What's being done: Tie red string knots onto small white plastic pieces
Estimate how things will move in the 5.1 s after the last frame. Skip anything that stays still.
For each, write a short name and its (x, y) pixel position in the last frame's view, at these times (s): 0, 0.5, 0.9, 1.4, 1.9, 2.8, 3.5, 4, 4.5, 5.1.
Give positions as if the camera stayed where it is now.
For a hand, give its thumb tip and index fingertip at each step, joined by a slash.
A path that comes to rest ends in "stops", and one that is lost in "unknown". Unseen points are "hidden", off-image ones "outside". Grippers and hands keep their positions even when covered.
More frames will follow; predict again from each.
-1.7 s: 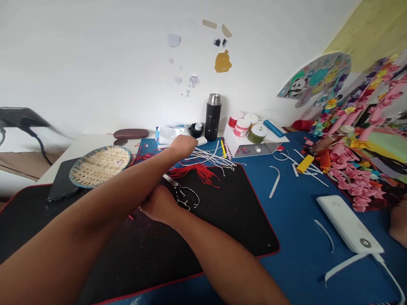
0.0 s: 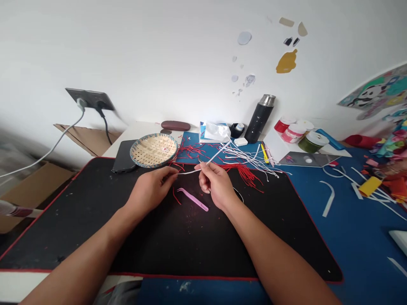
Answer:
thin white cord: (207, 164) (179, 181) (179, 174) (175, 169) (173, 171) (178, 175) (180, 178) (180, 175) (179, 178) (179, 179)
left hand: (177, 176)/(179, 175) (179, 172)/(179, 172) (182, 174)/(174, 162) (180, 172)/(169, 152) (183, 175)/(183, 177) (173, 166)/(180, 167) (177, 169)/(178, 172) (175, 171)/(172, 175) (171, 176)/(172, 178) (169, 179)/(174, 179)
right hand: (200, 162)/(196, 170) (178, 180)/(181, 187) (180, 177)/(184, 185) (179, 178)/(183, 186) (179, 179)/(183, 185) (182, 182)/(185, 188) (178, 184)/(180, 190) (185, 177)/(180, 183) (186, 179)/(181, 185) (189, 180)/(186, 186)

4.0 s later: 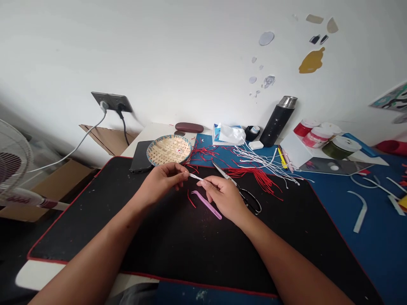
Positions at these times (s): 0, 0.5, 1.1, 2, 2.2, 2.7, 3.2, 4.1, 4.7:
left hand: (193, 174)/(188, 177) (188, 177)/(188, 180) (185, 181)/(189, 181) (188, 177)/(185, 182) (189, 175)/(183, 180) (186, 174)/(181, 178) (191, 182)/(192, 180) (191, 181)/(187, 181) (190, 176)/(186, 178)

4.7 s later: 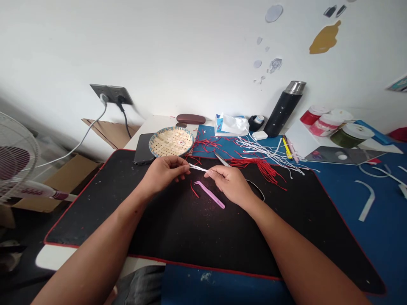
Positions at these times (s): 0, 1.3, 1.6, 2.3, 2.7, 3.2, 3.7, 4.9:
thin white cord: (198, 169) (198, 173) (199, 173) (199, 175) (200, 175) (200, 176) (200, 179) (196, 165)
left hand: (192, 167)/(189, 169) (199, 168)/(199, 169) (205, 173)/(205, 172) (204, 170)/(204, 174) (203, 169)/(204, 173) (202, 172)/(199, 180) (202, 176)/(200, 183) (186, 160)/(180, 168)
right hand: (209, 171)/(204, 177) (200, 176)/(200, 185) (201, 175)/(202, 186) (200, 176)/(202, 187) (201, 174)/(202, 186) (203, 176)/(202, 186) (201, 179)/(204, 190) (209, 171)/(203, 177)

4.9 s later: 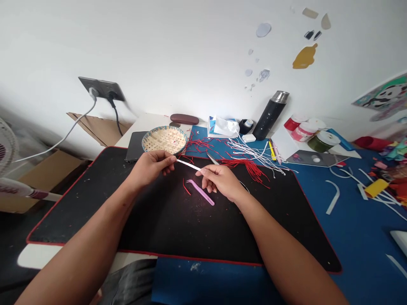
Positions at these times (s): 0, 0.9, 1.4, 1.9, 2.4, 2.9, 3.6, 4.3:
thin white cord: (188, 164) (186, 162) (196, 176) (193, 178) (191, 173) (191, 170) (187, 168) (194, 177)
left hand: (179, 159)/(174, 167) (173, 155)/(168, 163) (185, 164)/(179, 172) (185, 163)/(185, 168) (194, 172)/(195, 172) (195, 171)/(195, 172) (190, 166)/(191, 170) (198, 179)/(197, 185)
right hand: (201, 170)/(195, 176) (202, 167)/(198, 173) (195, 173)/(192, 181) (192, 177)/(191, 185) (193, 174)/(191, 182) (192, 175)/(190, 183) (197, 170)/(193, 177) (194, 173)/(197, 175)

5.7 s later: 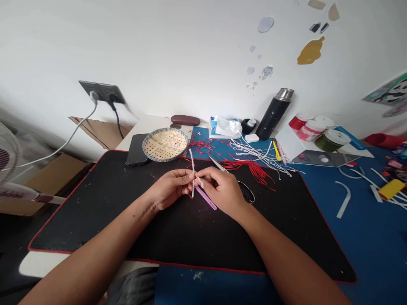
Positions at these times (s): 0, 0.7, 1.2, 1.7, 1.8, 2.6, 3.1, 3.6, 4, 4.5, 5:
thin white cord: (193, 172) (191, 176) (192, 173) (191, 171) (191, 171) (188, 166) (189, 169) (187, 167) (189, 168) (186, 165) (184, 164)
left hand: (198, 176)/(197, 180) (195, 172)/(195, 174) (195, 170)/(195, 170) (195, 170)/(196, 170) (195, 170)/(195, 170) (195, 171)/(196, 171) (195, 172)/(196, 170) (194, 170)/(194, 169) (194, 170)/(193, 171) (194, 170)/(194, 167) (195, 171)/(195, 175)
right hand: (197, 180)/(195, 177) (195, 180)/(192, 182) (196, 174)/(196, 184) (194, 174)/(195, 190) (194, 175)/(195, 189) (194, 173)/(191, 188) (193, 176)/(193, 189) (195, 174)/(193, 187) stops

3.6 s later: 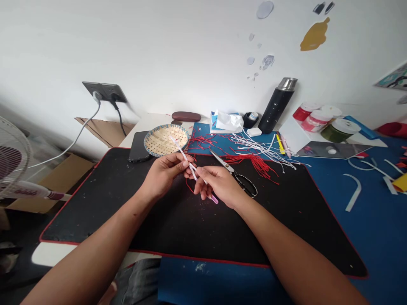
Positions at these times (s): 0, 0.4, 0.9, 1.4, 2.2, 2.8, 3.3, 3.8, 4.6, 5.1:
thin white cord: (187, 160) (189, 162) (186, 158) (184, 158) (185, 161) (185, 162) (184, 163) (188, 170) (186, 155) (187, 156)

